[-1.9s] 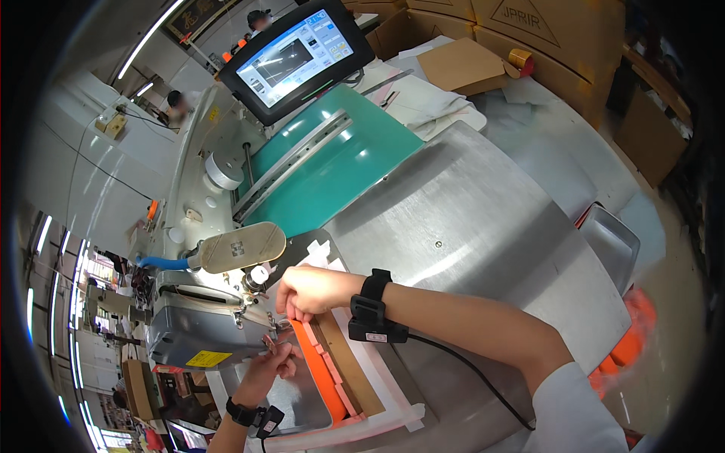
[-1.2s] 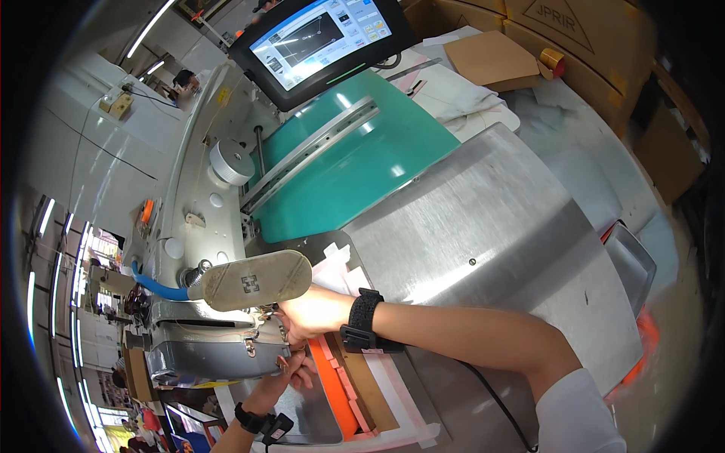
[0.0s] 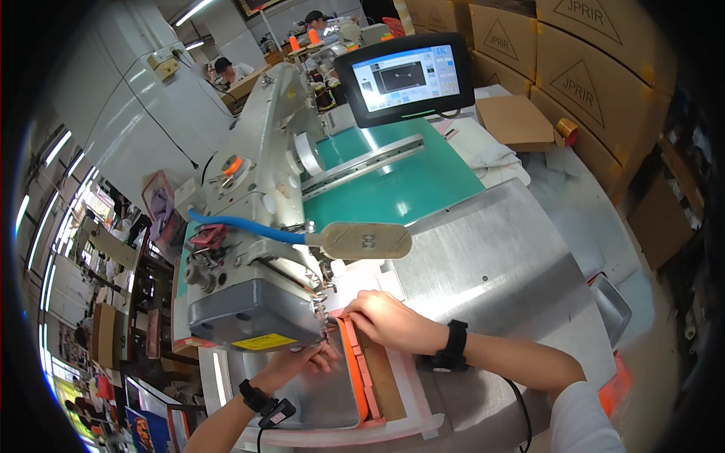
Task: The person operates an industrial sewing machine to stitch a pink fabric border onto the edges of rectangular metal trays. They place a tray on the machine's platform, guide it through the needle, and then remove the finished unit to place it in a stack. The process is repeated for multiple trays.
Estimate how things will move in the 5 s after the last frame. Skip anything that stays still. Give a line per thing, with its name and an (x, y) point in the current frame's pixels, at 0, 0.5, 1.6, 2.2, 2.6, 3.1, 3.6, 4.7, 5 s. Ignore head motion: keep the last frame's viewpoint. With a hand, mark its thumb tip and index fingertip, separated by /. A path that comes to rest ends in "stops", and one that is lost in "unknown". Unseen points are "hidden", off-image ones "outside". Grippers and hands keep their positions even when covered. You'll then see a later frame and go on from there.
orange tray with silver lining: (304, 385) (299, 377) (304, 370) (301, 376) (297, 377) (286, 382) stops
left hand: (321, 341)/(330, 340) (326, 332)/(338, 326) (336, 329)/(348, 323) (333, 328)/(345, 326) (296, 348)/(306, 333) (250, 437)/(226, 371) (257, 429)/(229, 355) (250, 432)/(225, 358) (250, 433)/(229, 356)
right hand: (351, 321)/(347, 313) (362, 387)/(351, 327) (358, 320)/(354, 307) (369, 396)/(364, 331) (375, 393)/(362, 325) (378, 405)/(366, 325) (385, 408)/(369, 320) (371, 410)/(354, 329) (379, 418)/(366, 333)

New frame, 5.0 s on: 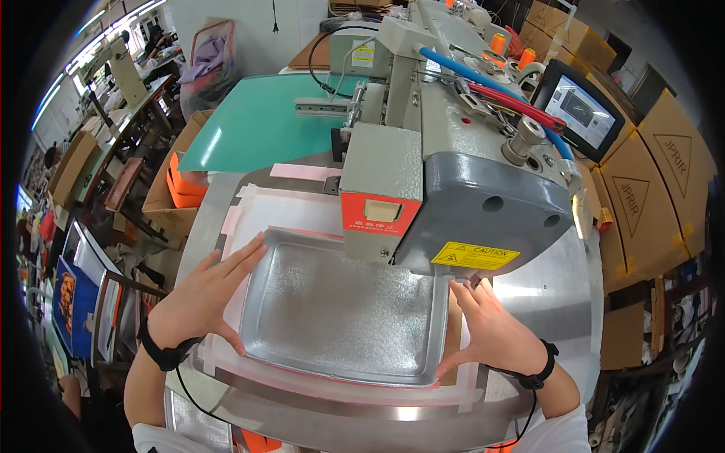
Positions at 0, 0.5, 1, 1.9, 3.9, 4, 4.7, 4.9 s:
orange tray with silver lining: (343, 308) (344, 309) (347, 309) (348, 309) (461, 320) (462, 321) (488, 316) (488, 306)
left hand: (240, 362)/(261, 248) (245, 360)/(264, 244) (248, 361)/(261, 247) (244, 362)/(258, 252) (359, 383)/(357, 296) (362, 383)/(361, 296) (395, 380)/(397, 302) (394, 369)/(397, 287)
right hand: (435, 381)/(451, 287) (436, 379)/(450, 286) (430, 373)/(452, 284) (429, 368)/(449, 284) (521, 358)/(534, 284) (523, 359)/(536, 284) (543, 351)/(553, 278) (543, 341)/(552, 268)

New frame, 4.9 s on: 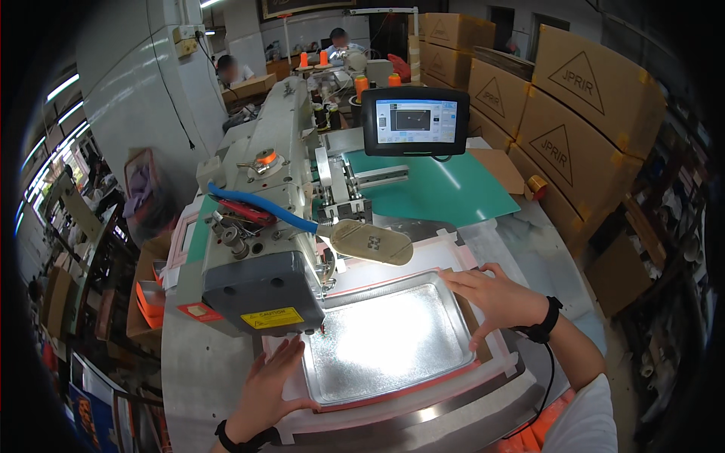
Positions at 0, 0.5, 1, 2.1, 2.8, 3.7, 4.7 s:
orange tray with silver lining: (386, 340) (380, 318) (371, 299) (344, 281) (307, 288) (276, 291) (271, 295)
left hand: (322, 411)/(299, 348) (314, 386)/(290, 334) (307, 359)/(294, 320) (272, 337)/(273, 317) (239, 337)/(238, 309) (217, 341)/(209, 308) (213, 347)/(205, 298)
right hand: (475, 346)/(449, 278) (464, 328)/(437, 259) (454, 308)/(429, 242) (418, 292)/(394, 234) (379, 303)/(364, 239) (344, 308)/(325, 252) (333, 307)/(321, 260)

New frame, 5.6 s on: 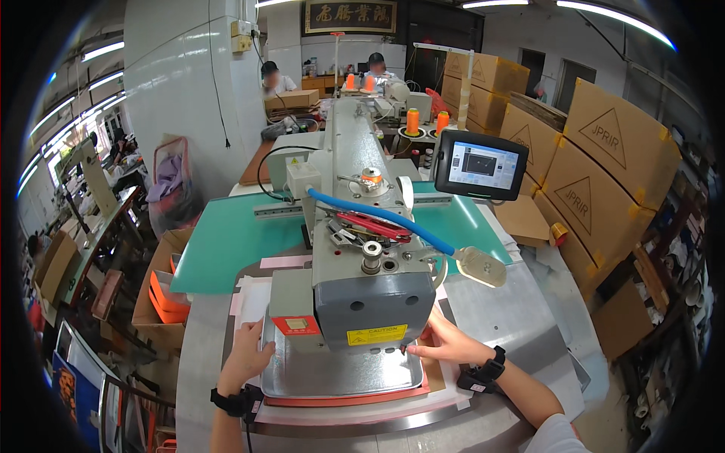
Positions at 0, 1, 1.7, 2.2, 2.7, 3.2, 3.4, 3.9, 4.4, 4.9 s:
orange tray with silver lining: (340, 351) (336, 349) (333, 350) (319, 347) (305, 342) (308, 341) (303, 342) (290, 347) (253, 415) (287, 420)
left hand: (272, 346)/(265, 314) (264, 327)/(263, 310) (252, 333)/(252, 315) (236, 313)/(237, 293) (238, 299)/(232, 275) (244, 286)/(236, 264) (244, 284)/(233, 261) (195, 311)/(195, 293) outside/(209, 437) outside
right hand: (410, 352)/(408, 311) (400, 180)/(401, 177) (414, 327)/(412, 314) (391, 355)/(396, 314) (373, 357)/(382, 341) (401, 364)/(380, 349) (402, 364)/(376, 353) (388, 377)/(367, 366) (352, 380)/(338, 397) (352, 369)/(337, 382)

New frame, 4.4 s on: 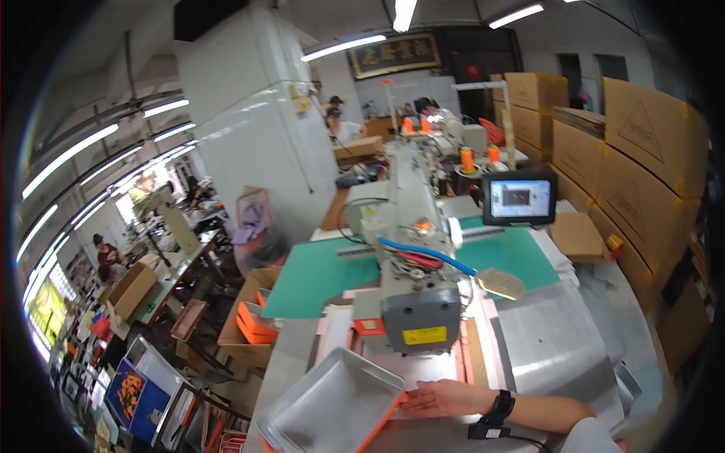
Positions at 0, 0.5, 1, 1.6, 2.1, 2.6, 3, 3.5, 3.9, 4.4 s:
orange tray with silver lining: (332, 408) (360, 409) (462, 414) (527, 422) (516, 405) (535, 366) (589, 337) (586, 350) (584, 356) (559, 336)
left hand: (293, 444)/(285, 426) outside outside (455, 374)/(461, 378) (441, 385)/(446, 385) (468, 432)/(476, 350) (525, 450)/(559, 408) (517, 443)/(533, 394) (519, 435)/(525, 391) (508, 430)/(511, 382)
right hand: (421, 383)/(408, 398) (422, 372)/(408, 383) (481, 365)/(470, 361) (494, 363)/(494, 365) (498, 361)/(498, 346) (563, 359)/(572, 361) (548, 334)/(540, 334) (543, 349)/(539, 348) (581, 381)/(581, 381) (582, 409)/(584, 409)

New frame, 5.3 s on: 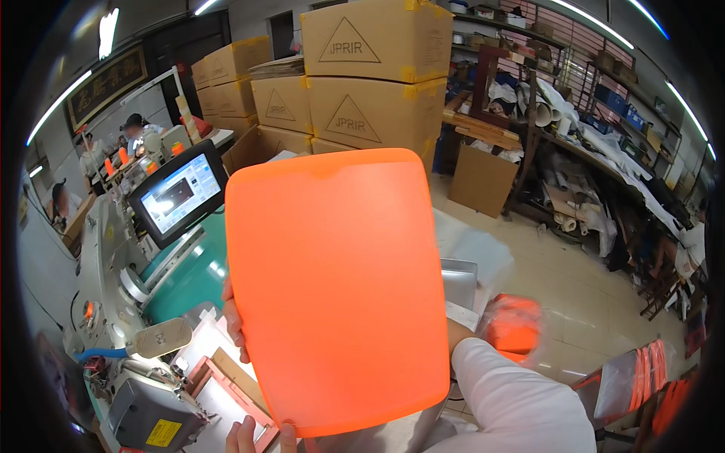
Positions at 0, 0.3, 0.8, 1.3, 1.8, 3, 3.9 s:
orange tray with silver lining: (338, 289) (347, 289) (355, 296) (190, 385) hidden (335, 437) hidden
left hand: (309, 437)/(291, 423) (317, 438)/(310, 427) outside/(290, 441) outside unknown
right hand: (402, 317)/(400, 309) (329, 328)/(321, 316) (271, 346)/(257, 327) (289, 316)/(268, 273) (327, 369)/(289, 350) (345, 376)/(289, 366) (323, 350)/(296, 355)

